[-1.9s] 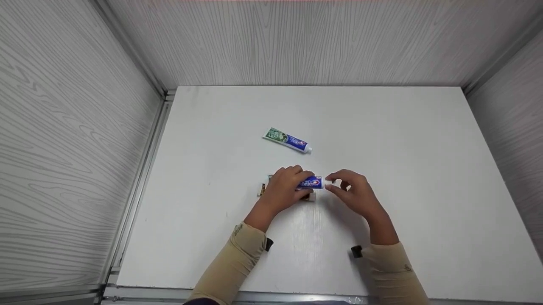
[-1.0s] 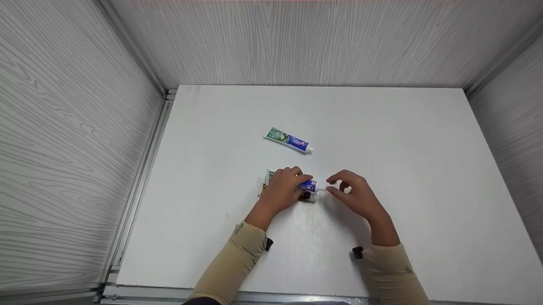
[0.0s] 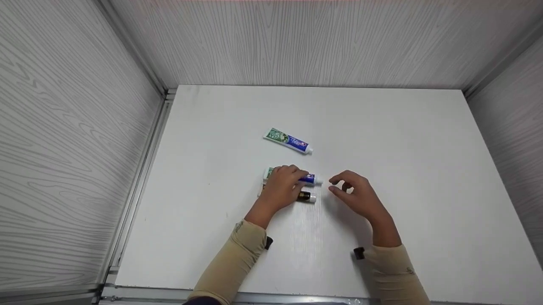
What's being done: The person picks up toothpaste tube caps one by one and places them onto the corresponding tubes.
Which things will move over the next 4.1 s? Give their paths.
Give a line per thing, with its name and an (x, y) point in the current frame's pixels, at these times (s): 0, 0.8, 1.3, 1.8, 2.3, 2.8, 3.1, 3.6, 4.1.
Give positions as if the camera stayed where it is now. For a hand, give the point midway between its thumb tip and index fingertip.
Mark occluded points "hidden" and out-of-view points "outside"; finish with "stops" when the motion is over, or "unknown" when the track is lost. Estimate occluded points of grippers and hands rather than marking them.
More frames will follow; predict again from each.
left hand: (303, 174) (303, 171) (301, 168) (297, 160) (294, 152) (297, 146) (298, 143) stops
right hand: (326, 181) (334, 176) (339, 176) (334, 176) (331, 176) stops

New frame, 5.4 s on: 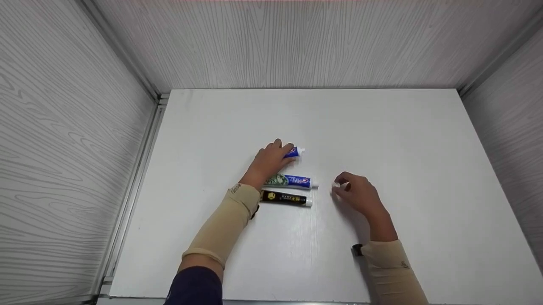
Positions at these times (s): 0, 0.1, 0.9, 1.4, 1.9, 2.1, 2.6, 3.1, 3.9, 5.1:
blue and green toothpaste tube: (280, 155) (280, 155) (286, 165) (292, 175) (295, 180) (295, 182) (297, 183) (299, 184) (300, 187) (300, 189)
left hand: (291, 150) (292, 150) (297, 160) (303, 171) (307, 177) (308, 179) (309, 180) (310, 182) (312, 184) (312, 187)

